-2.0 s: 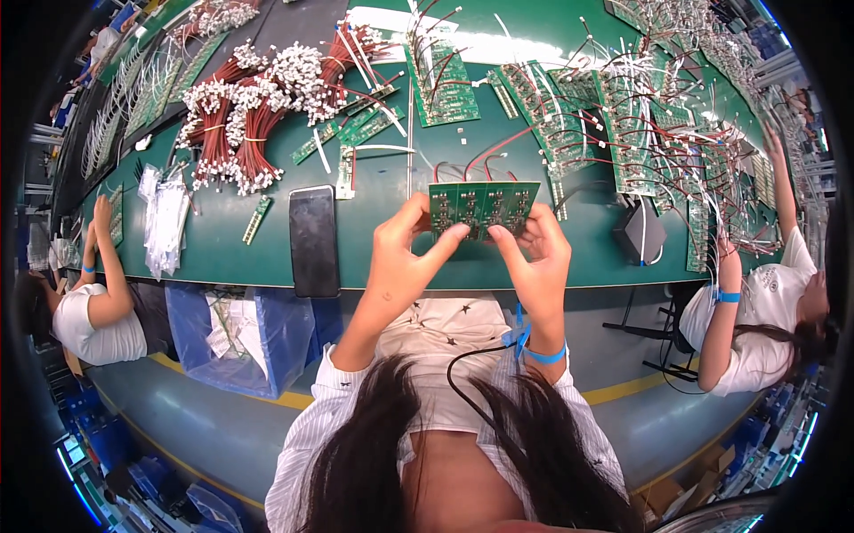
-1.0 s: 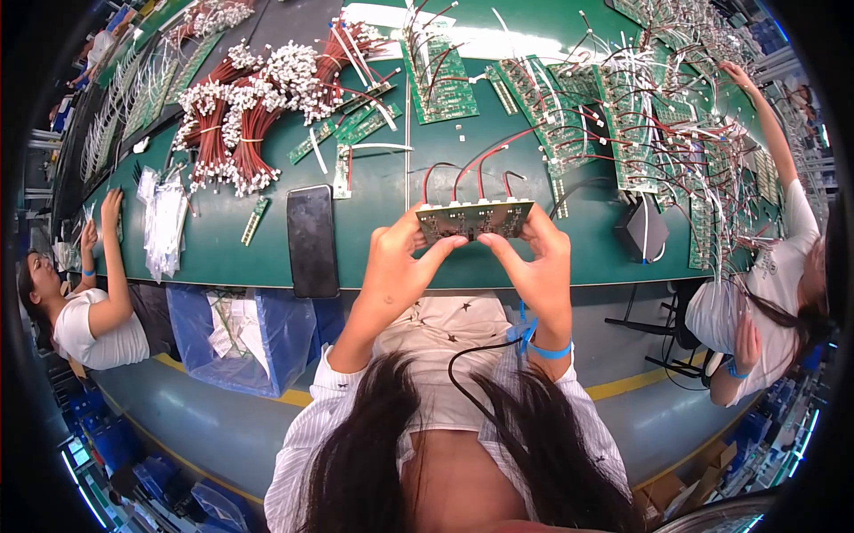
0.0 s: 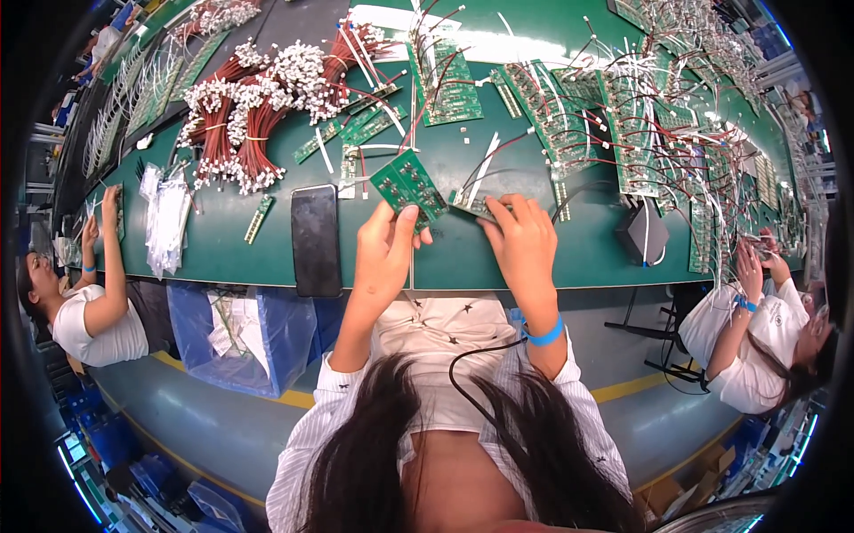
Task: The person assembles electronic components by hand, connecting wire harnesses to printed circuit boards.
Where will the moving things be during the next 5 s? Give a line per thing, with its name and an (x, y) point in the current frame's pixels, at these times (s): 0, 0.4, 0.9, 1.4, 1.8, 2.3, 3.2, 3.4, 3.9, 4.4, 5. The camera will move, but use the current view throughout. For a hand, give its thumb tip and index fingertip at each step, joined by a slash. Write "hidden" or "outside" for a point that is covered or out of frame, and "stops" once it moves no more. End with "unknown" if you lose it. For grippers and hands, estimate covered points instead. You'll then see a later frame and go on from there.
narrow green circuit board with wires: (398, 195) (445, 234) (463, 260) (453, 262) (448, 254) (454, 217) (430, 197) (433, 190) stops
narrow green circuit board with wires: (419, 180) (473, 229) (492, 259) (485, 260) (481, 251) (487, 214) (450, 188) (452, 187) (432, 200) stops
narrow green circuit board with wires: (467, 205) (463, 205) (463, 205) (463, 205) (463, 205) (473, 211) (485, 217) (506, 202) (460, 222) (471, 243) (475, 246)
narrow green circuit board with wires: (487, 213) (486, 212) (486, 212) (486, 212) (486, 212) (496, 210) (507, 209) (527, 203) (487, 217) (502, 241) (507, 245)
left hand: (417, 209)/(420, 207) (440, 241)/(455, 226) (440, 250)/(460, 233) (439, 248)/(451, 231) (441, 240)/(443, 221) (438, 210)/(441, 193) (426, 210)/(428, 191) (447, 224)/(446, 199) (471, 241)/(463, 225) (461, 247)/(470, 225) (462, 238)/(469, 216)
right hand: (491, 220)/(498, 202) (478, 246)/(489, 222) (485, 251)/(492, 225) (490, 246)/(488, 232) (486, 241)/(490, 223) (484, 215)/(495, 193) (520, 221)/(513, 218) (526, 222)/(517, 212) (489, 247)/(488, 230) (494, 246)/(492, 229) (491, 235)/(501, 221)

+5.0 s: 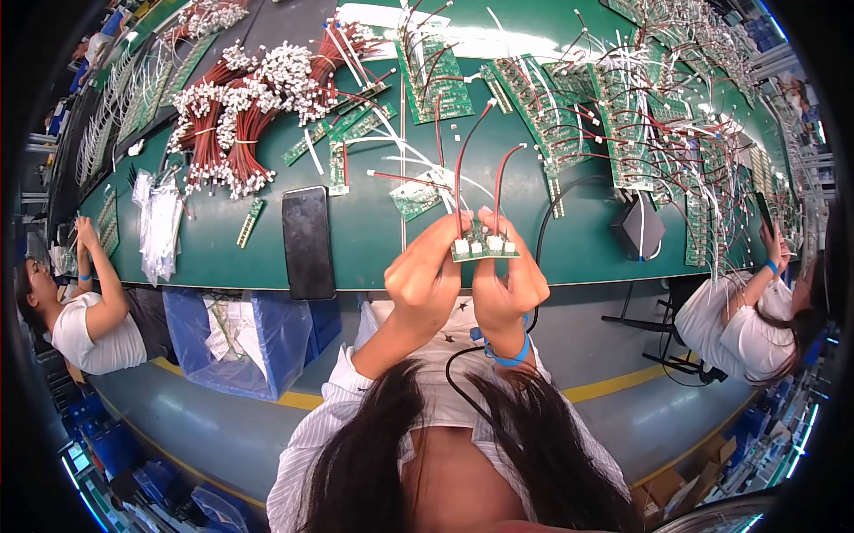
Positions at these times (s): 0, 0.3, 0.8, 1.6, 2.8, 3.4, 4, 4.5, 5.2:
narrow green circuit board with wires: (420, 188) (420, 188) (420, 188) (420, 188) (440, 222) (439, 236) (452, 286) (437, 237) (440, 225)
narrow green circuit board with wires: (427, 201) (427, 201) (427, 201) (427, 201) (472, 216) (473, 233) (493, 283) (486, 246) (451, 185)
narrow green circuit board with wires: (468, 247) (438, 214) (305, 242) (377, 170) (383, 179) stops
narrow green circuit board with wires: (500, 245) (518, 219) (516, 142) (471, 142) stops
left hand: (455, 238)/(461, 217) (440, 213)/(440, 196) (316, 238)/(309, 219) (391, 218)/(369, 186) (443, 240)/(441, 223) (436, 243)/(436, 228) (447, 247)/(444, 233) (434, 217)/(434, 199) (416, 238)/(409, 203)
right hand: (484, 235)/(494, 220) (500, 219)/(510, 211) (525, 179)/(528, 152) (480, 197)/(482, 172) (468, 233)/(468, 214) (468, 241)/(471, 222) (471, 249)/(481, 231) (471, 223)/(482, 210) (471, 210)/(474, 196)

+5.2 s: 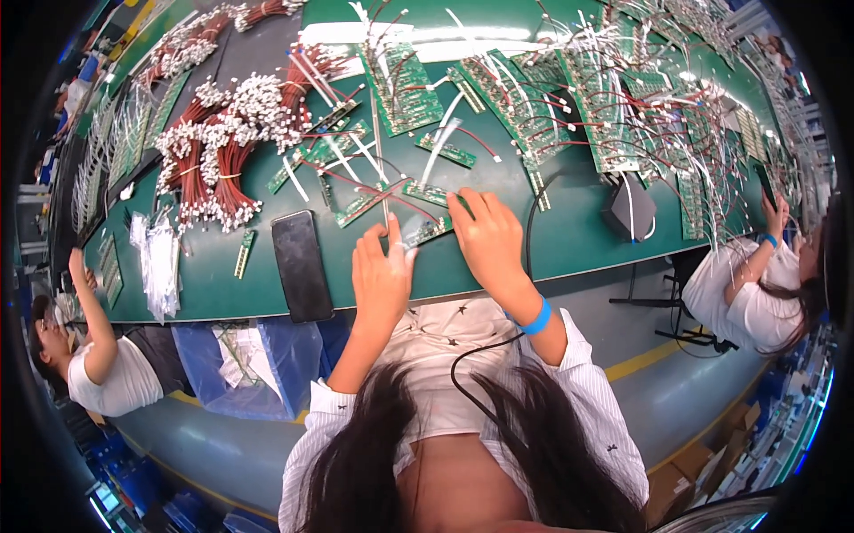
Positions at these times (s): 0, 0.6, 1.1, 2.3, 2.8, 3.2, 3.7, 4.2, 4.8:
narrow green circuit board with wires: (427, 233) (382, 187) (337, 172) stops
narrow green circuit board with wires: (430, 195) (431, 183) (431, 183) (504, 58) (475, 14) (497, 34) (489, 47) (479, 50) hidden
small green connector board: (538, 188) (538, 188) (599, 217) (299, 150) outside (432, 4) (452, 17) (448, 25) (440, 10)
left hand: (406, 250)/(394, 216) (375, 213)/(357, 195) (388, 246)/(388, 227) (335, 141)/(351, 117) outside (500, 33)/(479, 31) (504, 46)/(482, 60) (498, 51)/(479, 61) outside
right hand: (456, 214)/(457, 200) (546, 215)/(556, 205) (618, 243)/(616, 236) (521, 103)/(545, 83) (484, 40)/(499, 33) (512, 25)/(532, 4) (547, 38)/(520, 3) (550, 38)/(534, 23) (666, 17)/(617, 8)

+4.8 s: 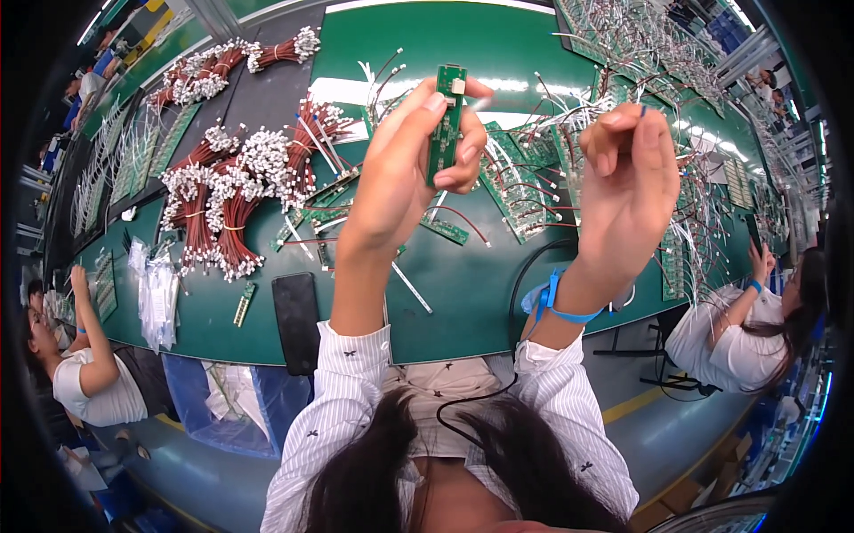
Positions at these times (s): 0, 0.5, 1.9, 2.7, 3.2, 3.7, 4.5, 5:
narrow green circuit board with wires: hidden hidden hidden hidden (463, 273) (459, 244) hidden hidden
small green connector board: (447, 123) (446, 109) (413, 107) (396, 114) (406, 104) (421, 101) (449, 102) (459, 99)
left hand: (441, 97)/(488, 96) (446, 122)/(480, 103) (421, 111)/(458, 81) (362, 91)/(443, 88) (374, 91)/(427, 71) (399, 94)/(407, 55) (398, 100)/(398, 75) (418, 98)/(407, 71)
right hand: (659, 127)/(613, 120) (539, 129)/(546, 123) (560, 128)/(543, 147) (499, 167)/(497, 163) (453, 157)/(454, 164) (444, 133)/(442, 141) (494, 128)/(502, 123) (495, 118)/(504, 110)

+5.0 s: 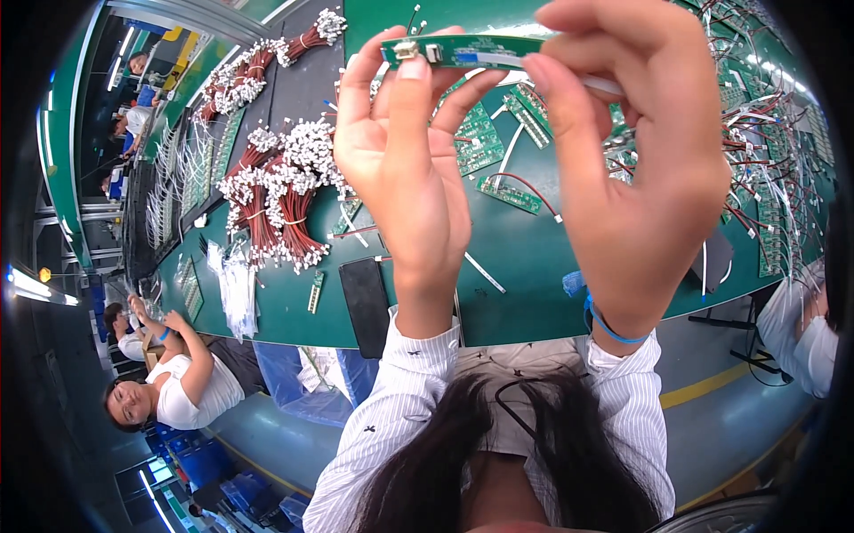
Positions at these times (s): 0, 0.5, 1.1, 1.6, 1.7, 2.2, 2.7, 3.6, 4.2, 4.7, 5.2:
left hand: (408, 65)/(395, 34) (413, 73)/(407, 42) (420, 75)/(417, 43) (424, 69)/(421, 38) (423, 72)/(420, 40) (423, 76)/(417, 39) (427, 66)/(411, 31) (430, 67)/(406, 29) (424, 72)/(407, 32) (436, 76)/(406, 37) (442, 72)/(415, 29)
right hand: (513, 66)/(519, 53) (515, 74)/(523, 52) (536, 85)/(547, 61) (549, 84)/(560, 61) (549, 84)/(560, 61) (544, 87)/(557, 55) (550, 95)/(564, 60) (548, 90)/(563, 51) (554, 89)/(571, 47) (530, 86)/(543, 18) (537, 80)/(543, 29)

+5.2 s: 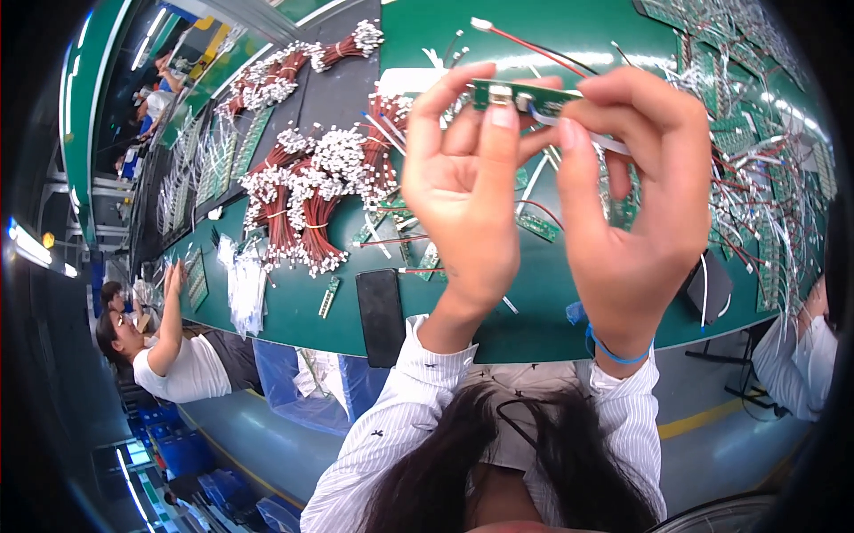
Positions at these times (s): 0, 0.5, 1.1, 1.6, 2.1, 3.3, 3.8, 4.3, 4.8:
narrow green circuit board with wires: (621, 208) (624, 198) (622, 206) (620, 213) (623, 223) (629, 228) (623, 230) stops
small green connector board: (527, 100) (539, 109) (549, 112) (529, 110) (530, 113) (526, 117) (522, 118) (524, 117) (532, 118)
left hand: (501, 108)/(478, 64) (513, 116)/(492, 73) (530, 124)/(507, 78) (505, 122)/(481, 74) (506, 128)/(482, 79) (517, 139)/(473, 88) (514, 139)/(472, 80) (516, 125)/(466, 69) (523, 135)/(475, 76)
right hand: (581, 126)/(594, 85) (585, 139)/(610, 100) (592, 145)/(617, 99) (579, 131)/(595, 93) (582, 136)/(599, 100) (573, 135)/(602, 97) (570, 142)/(598, 97) (572, 141)/(602, 90) (575, 135)/(608, 87)

